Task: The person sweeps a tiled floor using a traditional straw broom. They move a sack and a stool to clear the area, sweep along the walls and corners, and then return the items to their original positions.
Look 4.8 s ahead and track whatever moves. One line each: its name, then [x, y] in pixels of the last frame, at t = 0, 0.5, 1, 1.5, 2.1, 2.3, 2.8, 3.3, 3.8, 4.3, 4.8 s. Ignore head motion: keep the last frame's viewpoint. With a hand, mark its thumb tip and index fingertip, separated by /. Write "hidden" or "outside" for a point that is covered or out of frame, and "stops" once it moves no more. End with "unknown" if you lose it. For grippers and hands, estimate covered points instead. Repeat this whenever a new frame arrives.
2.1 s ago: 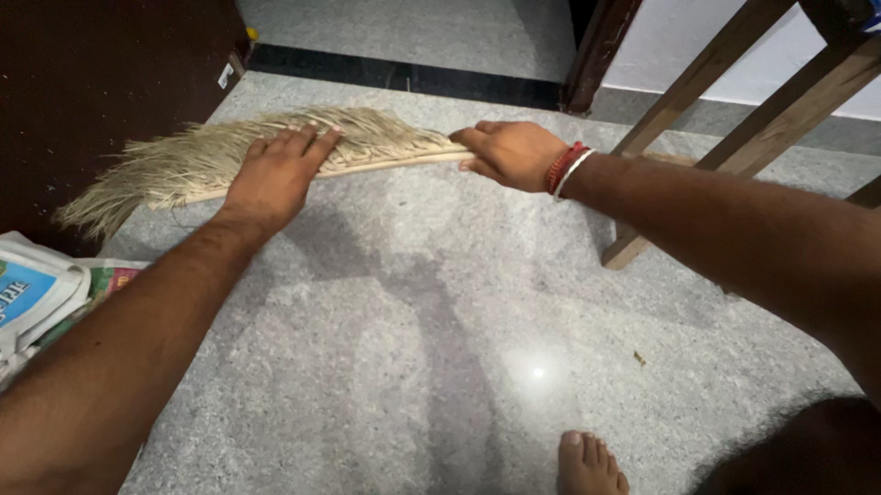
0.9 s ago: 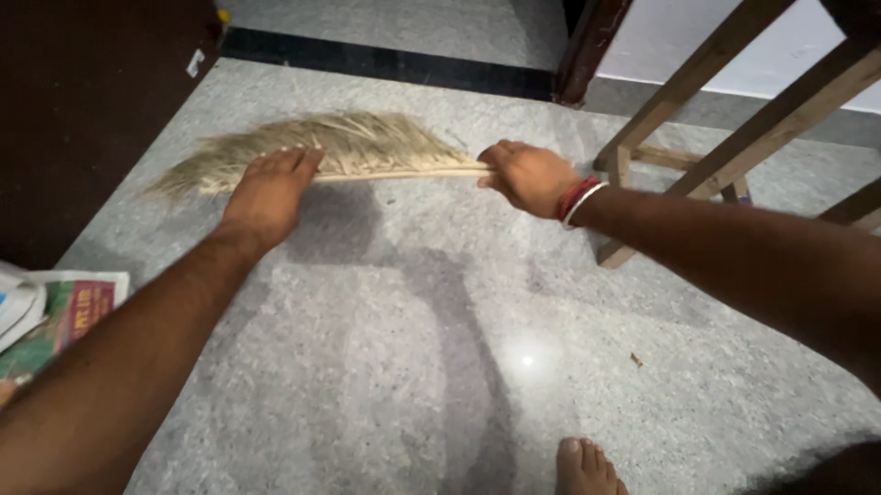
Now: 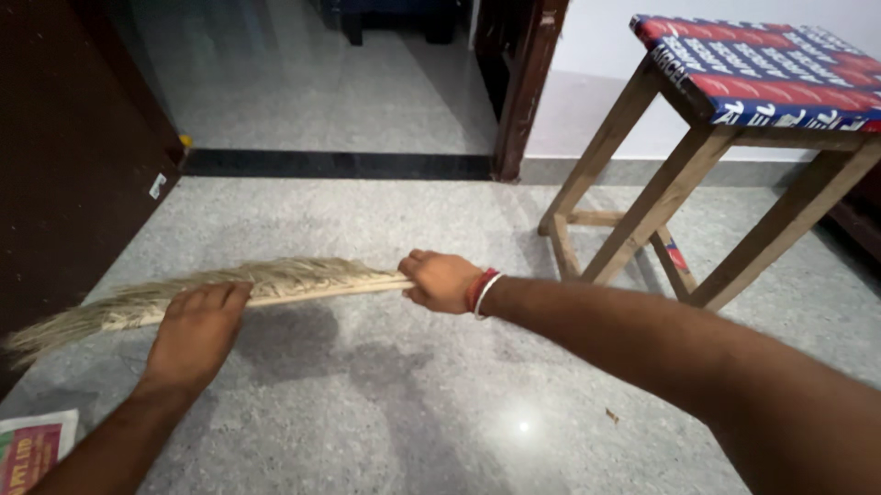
straw hand broom: [268, 282] [276, 256] [377, 244] [388, 243] [409, 215] [326, 239] [374, 196] [368, 227] [469, 207] [477, 175] [400, 189]
left hand: [232, 315]/[241, 283] [241, 291]/[251, 260] [308, 340]/[302, 294] [323, 327]/[300, 296] [327, 335]/[301, 307] [326, 332]/[303, 299] [314, 309]/[286, 283] [317, 302]/[288, 278] [325, 306]/[298, 278] [327, 304]/[299, 275] [321, 300]/[293, 272]
right hand: [407, 296]/[406, 277] [408, 281]/[411, 264] [468, 307]/[461, 275] [450, 312]/[441, 284] [457, 281]/[454, 258] [407, 289]/[393, 266] [462, 260]/[454, 234] [448, 282]/[444, 259] [473, 260]/[482, 257] [478, 216]/[492, 219] [468, 242]/[470, 227]

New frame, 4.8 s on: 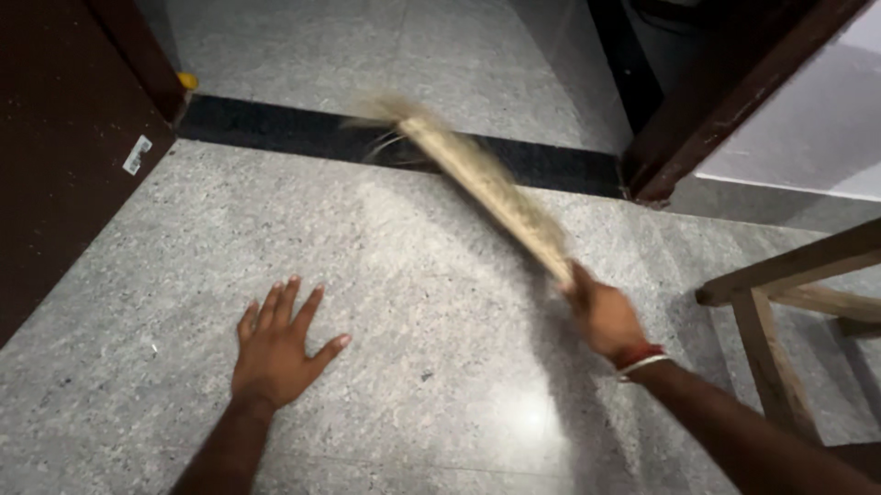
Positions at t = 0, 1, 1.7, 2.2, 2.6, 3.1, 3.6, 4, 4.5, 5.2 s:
straw hand broom: [489, 186] [301, 212] [363, 364] [460, 334] [610, 294] [488, 273] [539, 310] [470, 291] [281, 371] [236, 348]
left hand: [345, 340]/[316, 287] [351, 328]/[320, 280] [342, 440]/[320, 395] [340, 476]/[324, 398] [343, 490]/[335, 413] [343, 462]/[327, 388] [355, 458]/[341, 383] outside/[220, 448] outside/[180, 452] outside/[169, 447]
right hand: [571, 293]/[576, 266] [407, 271]/[408, 250] [501, 430]/[485, 380] [539, 461]/[534, 415] [636, 419]/[646, 403] [558, 419]/[571, 382] [551, 439]/[560, 420] [545, 416]/[555, 385] [419, 455]/[412, 415] [370, 416]/[363, 374]

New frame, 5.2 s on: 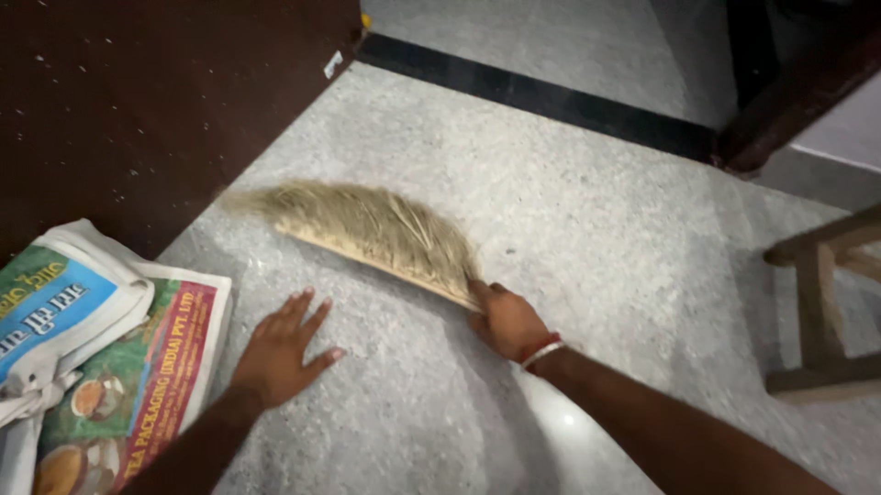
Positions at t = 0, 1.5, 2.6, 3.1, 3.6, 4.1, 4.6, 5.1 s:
straw hand broom: [379, 237] [589, 259] [376, 352] [402, 323] [401, 337] [282, 352] [417, 232] [457, 182]
colourful printed tea bag sack: [90, 357] [90, 357] [58, 379] [107, 358] [198, 238] [441, 230] [615, 225] [615, 225]
left hand: [338, 353]/[324, 298] [357, 329]/[337, 268] [217, 285]/[173, 237] [28, 344]/[1, 351] [82, 206]/[75, 185] unknown
right hand: [476, 318]/[474, 283] [694, 376]/[700, 346] [492, 448]/[493, 403] [499, 419]/[505, 376] [502, 425]/[495, 379] [461, 419]/[450, 389] [517, 349]/[522, 306] [545, 266]/[554, 234]

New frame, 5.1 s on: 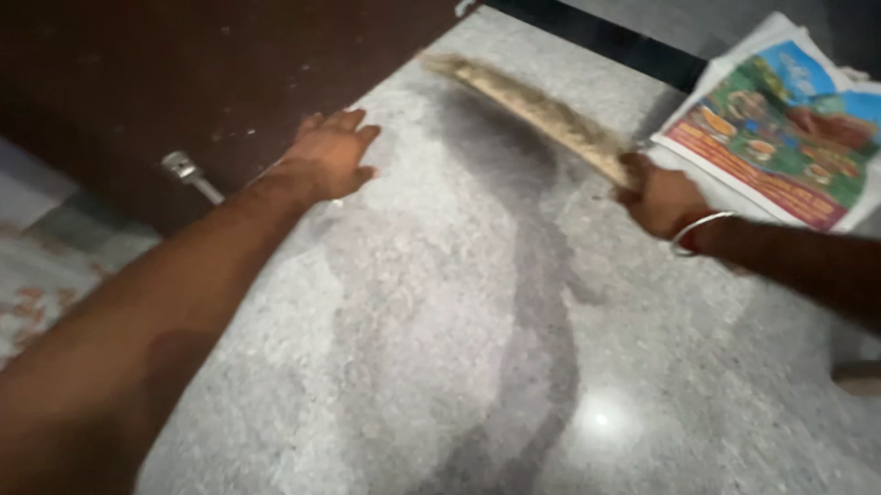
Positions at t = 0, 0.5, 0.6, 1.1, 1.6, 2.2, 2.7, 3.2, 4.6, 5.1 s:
straw hand broom: [540, 113] [377, 209] [387, 187] [442, 110] [322, 263] [270, 311] [326, 369] [376, 343] [364, 412] [283, 197]
dark brown door: [207, 76] [207, 76] [207, 76] [207, 76] [179, 119] [173, 98] [172, 78] [237, 109] [623, 160] [708, 73]
left hand: [373, 174]/[376, 126] [249, 262]/[244, 216] [243, 262]/[237, 227] [181, 237]/[182, 249] [185, 213]/[201, 224] [201, 211]/[207, 211] [251, 222]/[252, 226] [342, 253]/[341, 245] [557, 344]/[619, 353] [433, 248]/[460, 196]
right hand: [613, 195]/[625, 169] [488, 250]/[476, 219] [505, 229]/[493, 196] [484, 189]/[489, 167] [448, 289]/[420, 261] [402, 327]/[366, 300] [475, 356]/[432, 326] [531, 371]/[488, 324] [547, 425]/[505, 385] [514, 270]/[488, 221]

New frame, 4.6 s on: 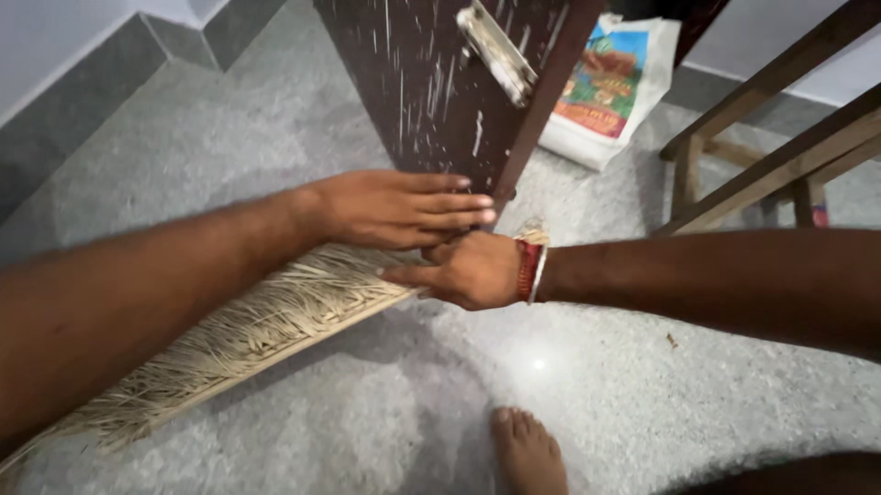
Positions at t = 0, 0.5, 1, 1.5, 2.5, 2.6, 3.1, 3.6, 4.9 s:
straw hand broom: [262, 330] [122, 156] [116, 128] [207, 73] [310, 49] [314, 39] [303, 68] [304, 64] [215, 29]
dark brown door: [447, 83] [523, 15] stops
left hand: [420, 234]/[465, 224] [296, 183]/[309, 133] [242, 154]/[265, 119] [211, 155]/[219, 95] [227, 199]/[210, 162] [229, 199]/[212, 163] [234, 197]/[217, 161] [233, 198]/[211, 161] [212, 205]/[190, 183]
right hand: [427, 299]/[384, 275] [372, 185]/[339, 148] [319, 164]/[291, 126] [340, 135]/[326, 96] [335, 116]/[343, 91] [335, 104]/[348, 82] [342, 135]/[347, 106] [305, 140]/[318, 117] [306, 78]/[288, 60]

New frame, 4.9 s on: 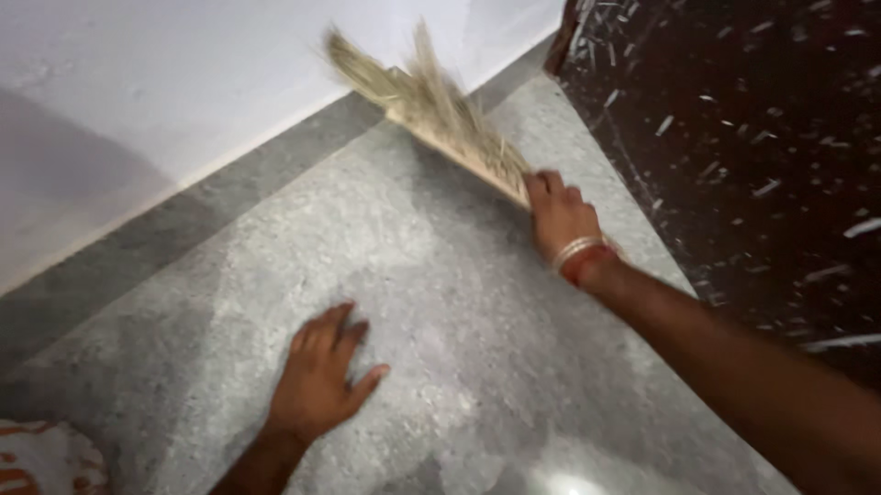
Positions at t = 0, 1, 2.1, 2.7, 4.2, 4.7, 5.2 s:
straw hand broom: [454, 127] [229, 283] [221, 440] [418, 472] outside outside outside
left hand: [382, 369]/[361, 324] [345, 420]/[328, 410] outside outside/[309, 477] outside outside outside
right hand: [543, 218]/[527, 187] [360, 276]/[322, 258] [326, 432]/[293, 421] outside/[497, 487] outside outside outside

